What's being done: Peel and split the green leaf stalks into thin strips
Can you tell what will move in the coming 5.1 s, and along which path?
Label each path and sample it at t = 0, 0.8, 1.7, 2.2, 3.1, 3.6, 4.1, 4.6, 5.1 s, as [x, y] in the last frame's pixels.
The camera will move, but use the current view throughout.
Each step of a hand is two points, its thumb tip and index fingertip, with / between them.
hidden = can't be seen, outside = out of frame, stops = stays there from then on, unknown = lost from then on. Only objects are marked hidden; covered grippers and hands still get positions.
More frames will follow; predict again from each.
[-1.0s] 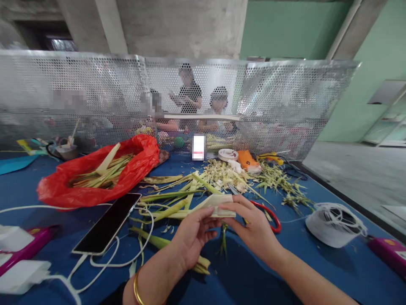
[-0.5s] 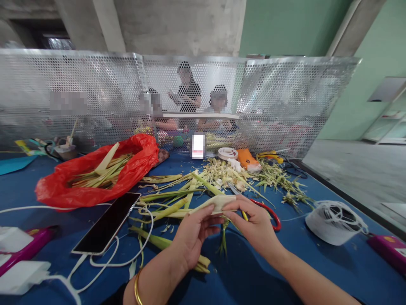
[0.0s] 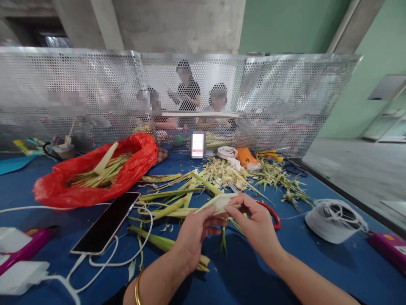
pale green husk leaf: [219, 202] [214, 208] [218, 203] [211, 209] [208, 207] [209, 208] [209, 207] [205, 204] [208, 206]
left hand: [217, 207]/[225, 207] [223, 207]/[225, 211] [204, 195]/[206, 204] [223, 209]/[222, 210] [223, 208]/[224, 213] [216, 207]/[223, 216] [205, 200]/[221, 213] [212, 199]/[215, 209] [221, 205]/[220, 215]
right hand: [229, 206]/[230, 210] [228, 207]/[233, 209] [230, 203]/[231, 204] [222, 209]/[224, 213] [229, 214]/[217, 207] [228, 215]/[218, 207] [225, 220]/[217, 211] [228, 222]/[226, 223] [221, 215]/[227, 222]

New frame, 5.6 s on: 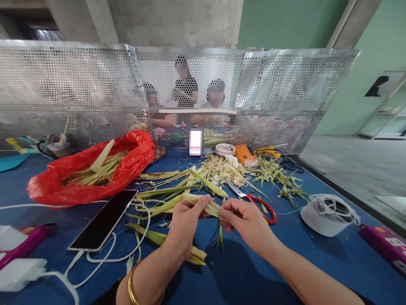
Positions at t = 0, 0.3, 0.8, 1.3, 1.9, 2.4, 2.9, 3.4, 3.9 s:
pale green husk leaf: [206, 204] [207, 202] [202, 199] [203, 195] [204, 196] [206, 193] [209, 193] [217, 196] [210, 195]
left hand: [212, 197]/[213, 202] [189, 181]/[193, 185] [218, 204]/[219, 210] [218, 204]/[218, 211] [218, 207]/[213, 216] [221, 210]/[217, 215] [224, 213]/[220, 218] [231, 222]/[226, 224] [223, 213]/[221, 213]
right hand: [218, 211]/[222, 219] [222, 206]/[225, 215] [215, 211]/[218, 222] [216, 210]/[221, 225] [223, 218]/[217, 221] [223, 216]/[218, 221] [226, 213]/[227, 214] [225, 217]/[230, 205] [228, 208]/[228, 203]

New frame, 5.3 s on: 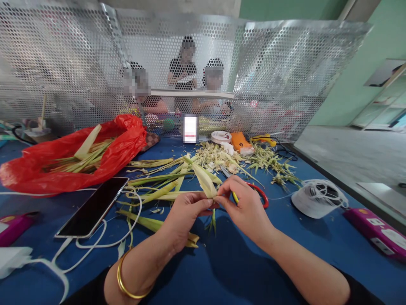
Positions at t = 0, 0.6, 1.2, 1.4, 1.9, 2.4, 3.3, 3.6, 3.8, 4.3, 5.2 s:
pale green husk leaf: [206, 181] [206, 181] [202, 182] [202, 183] [200, 184] [201, 183] [210, 186] [207, 186] [203, 185] [206, 185] [215, 184]
left hand: [217, 202]/[217, 206] [221, 202]/[221, 202] [211, 197]/[211, 203] [211, 199]/[211, 202] [215, 193]/[214, 201] [215, 193]/[215, 197] [219, 203]/[217, 195] [216, 198]/[215, 194] [213, 196]/[211, 194] [214, 198]/[211, 198] [217, 198]/[212, 189]
right hand: [220, 196]/[221, 197] [215, 197]/[216, 199] [217, 197]/[212, 196] [218, 198]/[212, 198] [217, 204]/[208, 209] [219, 201]/[210, 204] [218, 201]/[218, 191] [217, 195]/[219, 188] [218, 195]/[216, 191] [216, 198]/[213, 201] [216, 197]/[219, 199]

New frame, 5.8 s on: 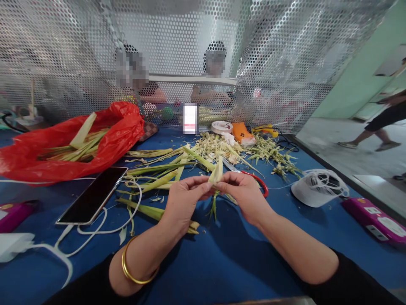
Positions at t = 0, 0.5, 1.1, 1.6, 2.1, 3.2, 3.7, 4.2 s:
pale green husk leaf: [216, 175] [219, 172] [223, 177] [223, 176] [224, 175] [195, 157] [186, 152] [195, 160]
red and yellow scissors: [250, 179] [250, 179] [250, 179] [250, 179] [250, 179] [258, 171] [238, 184] [226, 189]
left hand: [215, 183]/[211, 181] [214, 181]/[211, 181] [213, 181]/[214, 184] [215, 184]/[213, 184] [214, 184]/[212, 183] [187, 168]/[188, 166] [181, 163]/[180, 161] [190, 167]/[188, 166]
right hand: [214, 183]/[219, 187] [212, 182]/[215, 183] [210, 183]/[210, 182] [214, 182]/[215, 185] [212, 180]/[214, 184] [255, 172]/[248, 161] [229, 195]/[223, 172] [217, 199]/[213, 178]

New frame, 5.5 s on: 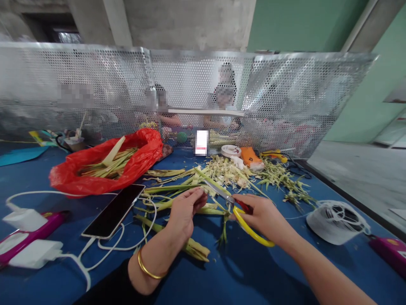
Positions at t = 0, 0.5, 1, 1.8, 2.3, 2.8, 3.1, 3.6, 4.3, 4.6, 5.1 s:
pale green husk leaf: [205, 190] [203, 188] [197, 185] [212, 202] [215, 203] [230, 211] [252, 223] [277, 225] [307, 227] [318, 228] [302, 221]
red and yellow scissors: [240, 210] [268, 196] [260, 201] [260, 201] [260, 201] [251, 194] [307, 200] [353, 217] [363, 219] [374, 224] outside
spool of white string: [335, 223] [335, 223] [335, 223] [335, 223] [335, 223] [335, 223] [335, 223] [335, 223] [335, 223] [335, 223] [366, 221]
left hand: [204, 190]/[203, 190] [200, 187]/[201, 187] [195, 183]/[195, 182] [214, 199]/[213, 199] [218, 199]/[212, 200] [232, 212]/[229, 215] [258, 221]/[253, 223] [322, 251]/[323, 251] [307, 238]/[304, 237] [329, 227]/[320, 225] [313, 220]/[304, 217]
right hand: [233, 212]/[230, 202] [265, 197]/[265, 190] [234, 191]/[232, 192] [258, 228]/[256, 231] [300, 252]/[293, 249] [266, 203]/[259, 187] [307, 209]/[302, 186] [371, 232]/[374, 209] [363, 228]/[366, 206] [366, 229]/[365, 206] outside/[404, 200]

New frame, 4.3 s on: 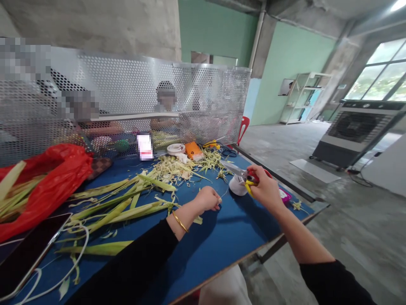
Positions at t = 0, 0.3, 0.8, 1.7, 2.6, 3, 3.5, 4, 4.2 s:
pale green husk leaf: [220, 195] [227, 193] [220, 192] [209, 193] [205, 198] [202, 196] [205, 197] [194, 198] [169, 198]
red and yellow scissors: [247, 178] [250, 179] [261, 169] [241, 184] [263, 189] [264, 235] [244, 212] [242, 213] [229, 212]
left hand: [224, 203]/[221, 203] [231, 190]/[228, 191] [225, 189]/[221, 189] [212, 192]/[209, 192] [211, 197]/[206, 197] [205, 193]/[202, 193] [205, 194]/[203, 194] [193, 196]/[194, 195] [170, 197]/[172, 196]
right hand: [247, 183]/[247, 170] [246, 184]/[246, 170] [256, 179]/[253, 162] [241, 189]/[235, 177] [255, 198]/[257, 180] [253, 220]/[250, 236] [235, 191]/[236, 218] [228, 204]/[235, 215] [227, 213]/[231, 207]

